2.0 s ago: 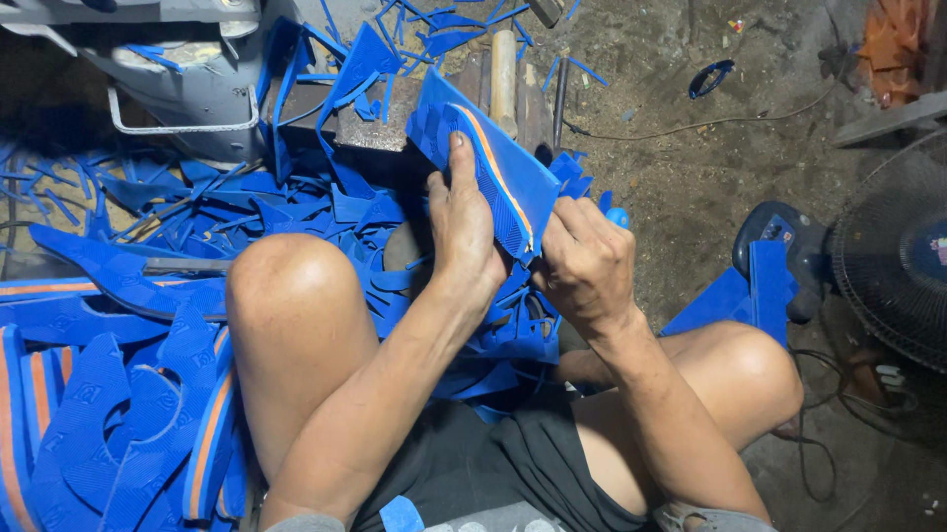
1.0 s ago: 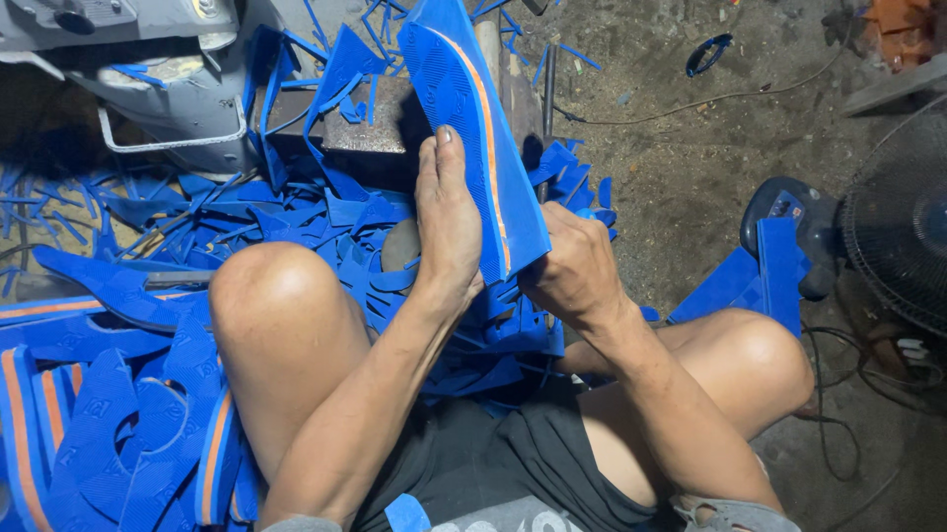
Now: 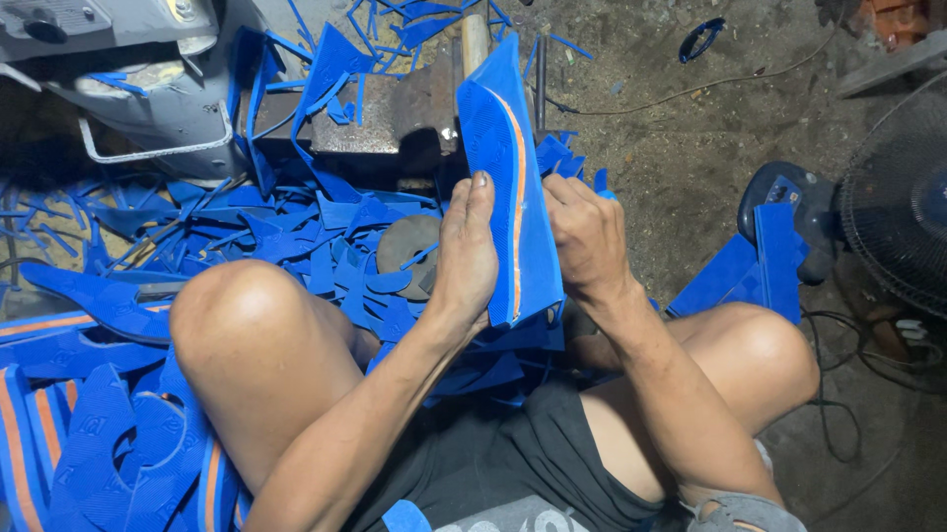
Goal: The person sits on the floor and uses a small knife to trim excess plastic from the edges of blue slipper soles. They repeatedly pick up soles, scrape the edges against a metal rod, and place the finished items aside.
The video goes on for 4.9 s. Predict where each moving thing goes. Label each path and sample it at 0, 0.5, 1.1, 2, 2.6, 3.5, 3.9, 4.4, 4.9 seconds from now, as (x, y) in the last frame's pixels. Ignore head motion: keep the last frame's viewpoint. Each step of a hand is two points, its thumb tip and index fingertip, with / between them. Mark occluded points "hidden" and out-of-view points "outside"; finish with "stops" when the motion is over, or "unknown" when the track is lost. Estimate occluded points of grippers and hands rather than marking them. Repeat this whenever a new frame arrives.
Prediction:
blue slipper piece with orange stripe: (512, 192) (508, 204) (495, 214) (480, 226) (496, 254) (471, 259) (476, 291) (482, 115) (471, 152)
small knife with blue handle: (595, 195) hidden hidden hidden hidden (562, 190) (572, 208) (590, 231) (551, 293)
left hand: (480, 179)/(508, 183) (476, 196)/(505, 203) (464, 196)/(483, 204) (453, 160)/(484, 173) (487, 183)/(496, 197) (470, 191)/(498, 199) (492, 194)/(495, 207) (426, 144)/(478, 144) (482, 164)/(466, 130)
right hand: (524, 213)/(532, 204) (510, 199)/(525, 192) (517, 201)/(527, 190) (505, 169)/(521, 167) (518, 186)/(529, 180) (569, 200)/(558, 181) (527, 229)/(524, 168) (566, 192)/(552, 196) (541, 228)/(516, 243)

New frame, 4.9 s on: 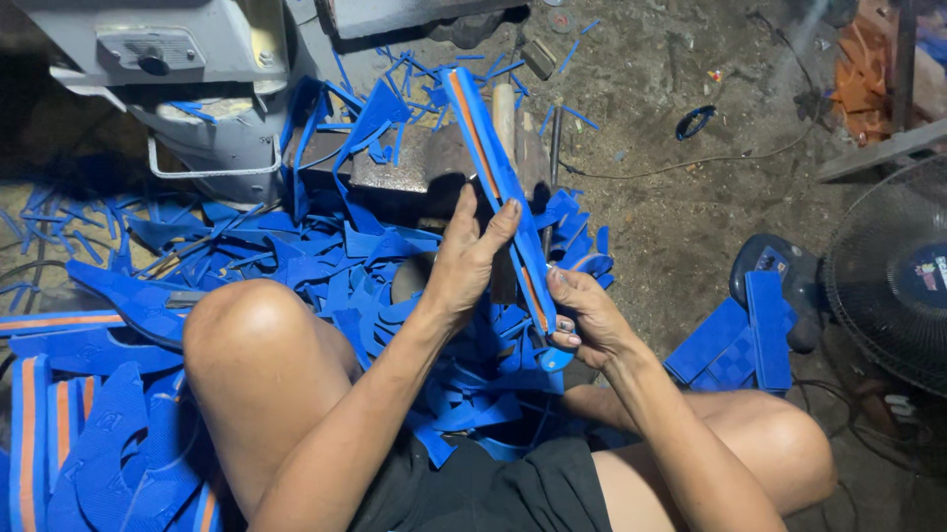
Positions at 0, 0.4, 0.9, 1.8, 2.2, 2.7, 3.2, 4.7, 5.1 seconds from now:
blue slipper piece with orange stripe: (499, 199) (511, 192) (505, 234) (508, 226) (510, 227) (510, 226) (527, 227) (572, 220) (565, 205)
small knife with blue handle: (561, 332) (573, 327) (601, 245) (535, 209) (534, 208) hidden hidden (577, 345) (603, 365)
left hand: (511, 209)/(494, 181) (486, 211)/(504, 222) (473, 246)/(484, 258) (477, 240)/(488, 249) (479, 240)/(493, 251) (475, 236)/(490, 247) (490, 238)/(503, 252) (506, 234)/(523, 245) (493, 219)/(506, 223)
right hand: (555, 272)/(531, 284) (553, 300)/(544, 304) (583, 262)/(614, 254) (533, 213)/(534, 207) (531, 215)/(533, 209) (523, 218)/(521, 224) (538, 229)/(521, 234) (538, 281)/(540, 307) (547, 316)/(560, 345)

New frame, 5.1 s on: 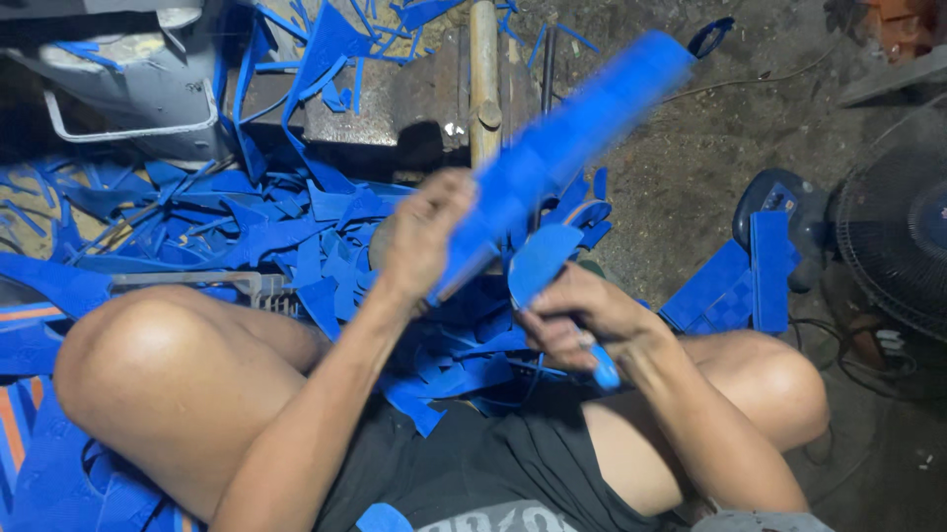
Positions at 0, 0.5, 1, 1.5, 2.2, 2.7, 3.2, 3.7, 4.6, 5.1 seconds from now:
blue slipper piece with orange stripe: (555, 163) (544, 210) (488, 167) (479, 250) (485, 249) (484, 245) (495, 242) (507, 235) (544, 249) (487, 196)
small knife with blue handle: (595, 355) (671, 239) (608, 227) (553, 216) (523, 183) (529, 187) (535, 190) (540, 194) (576, 354) (601, 375)
left hand: (470, 183)/(486, 186) (498, 222)/(526, 249) (432, 174)/(450, 155) (461, 226)/(477, 233) (462, 215)/(485, 225) (459, 214)/(482, 221) (473, 200)/(495, 211) (484, 196)/(511, 197) (505, 228)/(520, 208) (472, 186)/(488, 167)
right hand: (533, 301)/(548, 330) (692, 167)/(662, 133) (561, 263)/(585, 240) (557, 226)/(558, 214) (524, 192)/(525, 184) (514, 193)/(513, 194) (523, 202)/(505, 197) (521, 241)/(501, 246) (529, 297)/(524, 318) (552, 329)/(550, 351)

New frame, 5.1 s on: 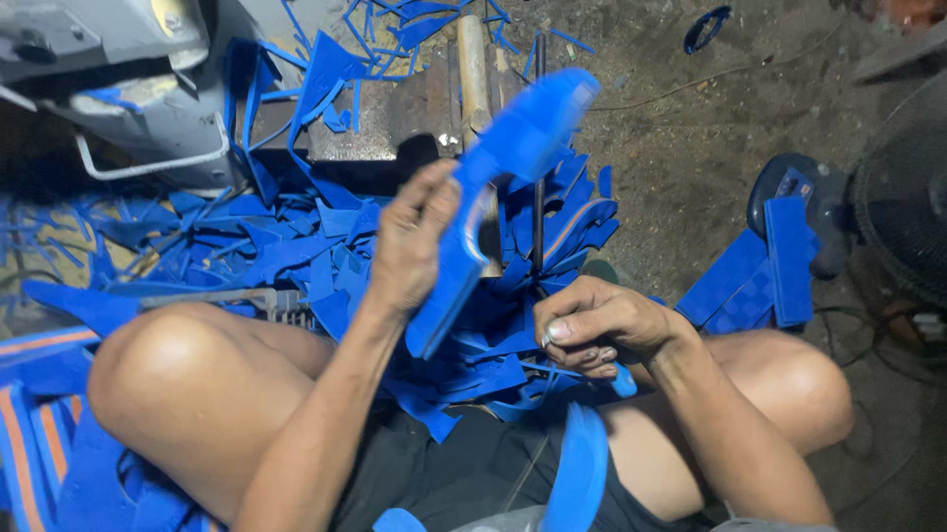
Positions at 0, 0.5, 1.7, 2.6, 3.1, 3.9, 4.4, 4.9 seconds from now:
blue slipper piece with orange stripe: (481, 199) (474, 240) (504, 277) (499, 308) (417, 141) (420, 156) (458, 168) (458, 173)
small knife with blue handle: (604, 366) (562, 227) (534, 229) (621, 162) (588, 209) (496, 289) (506, 271) (542, 247)
left hand: (464, 191)/(480, 171) (444, 178)/(464, 166) (505, 217)/(503, 190) (515, 230)/(537, 246) (378, 152)/(447, 126) (380, 144)/(409, 136) (418, 159)/(449, 155) (424, 170)/(450, 162)
right hand: (552, 324)/(553, 346) (552, 234)/(564, 219) (538, 226)/(537, 190) (593, 165)/(569, 150) (544, 212)/(558, 198) (504, 289)/(491, 270) (490, 272)/(502, 254) (523, 247)/(510, 234)

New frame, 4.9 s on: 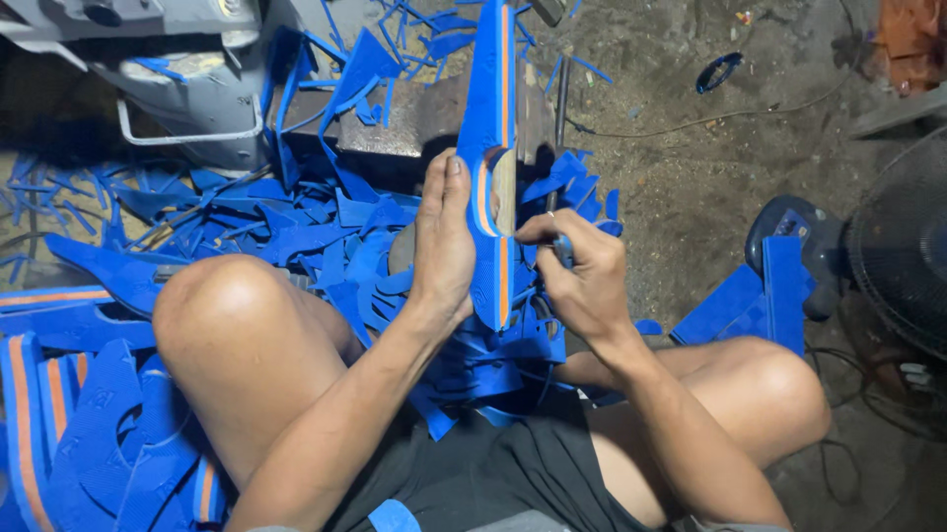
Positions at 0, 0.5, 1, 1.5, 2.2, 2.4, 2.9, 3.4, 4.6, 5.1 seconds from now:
blue slipper piece with orange stripe: (488, 170) (469, 194) (507, 246) (506, 258) (521, 306) (519, 321) (459, 192) (434, 133) (443, 151) (490, 177)
small knife with blue handle: (559, 248) (536, 291) (525, 250) (523, 252) (604, 179) (626, 159) (653, 171) (514, 289) hidden hidden
left hand: (457, 163)/(481, 159) (439, 130)/(460, 144) (489, 166)/(507, 173) (487, 173)/(510, 184) (531, 219)/(542, 241) (531, 237)/(546, 257) (418, 157)/(495, 176) (407, 145)/(449, 151) (414, 154)/(455, 170) (459, 176)/(494, 190)
right hand: (541, 246)/(529, 233) (502, 287)/(518, 272) (533, 262)/(528, 235) (531, 247)/(535, 230) (571, 191)/(584, 190) (604, 167)/(600, 154) (649, 158)/(612, 160) (497, 288)/(499, 260) (517, 295)/(512, 272) (524, 248)/(524, 238)

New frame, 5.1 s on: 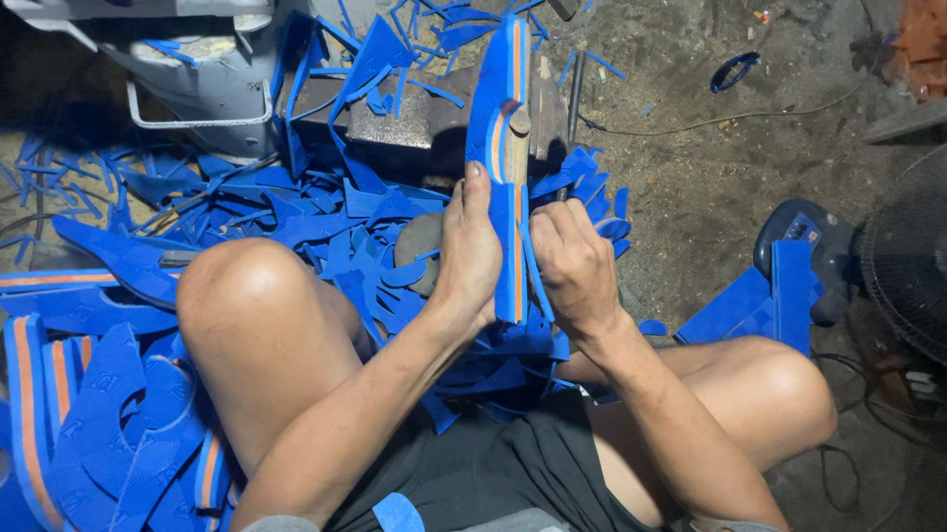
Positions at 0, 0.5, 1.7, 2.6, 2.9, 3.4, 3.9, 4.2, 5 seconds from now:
blue slipper piece with orange stripe: (502, 170) (504, 186) (527, 265) (500, 262) (506, 266) (509, 282) (514, 298) (514, 298) (526, 302)
small knife with blue handle: hidden hidden (615, 237) (534, 265) (524, 273) (599, 251) (618, 235) (615, 232) hidden
left hand: (470, 168)/(505, 184) (476, 183)/(511, 212) (519, 202)/(547, 222) (479, 174)/(512, 208) (485, 176)/(514, 210) (494, 186)/(522, 222) (501, 201)/(533, 234) (499, 201)/(534, 230) (529, 217)/(533, 248)
right hand: (533, 244)/(534, 233) (537, 221)/(545, 220) (581, 229)/(588, 193) (543, 267)/(536, 237) (529, 284)/(526, 258) (523, 258)/(541, 251) (549, 230)/(554, 221) (546, 230)/(552, 226) (564, 231)/(572, 225)

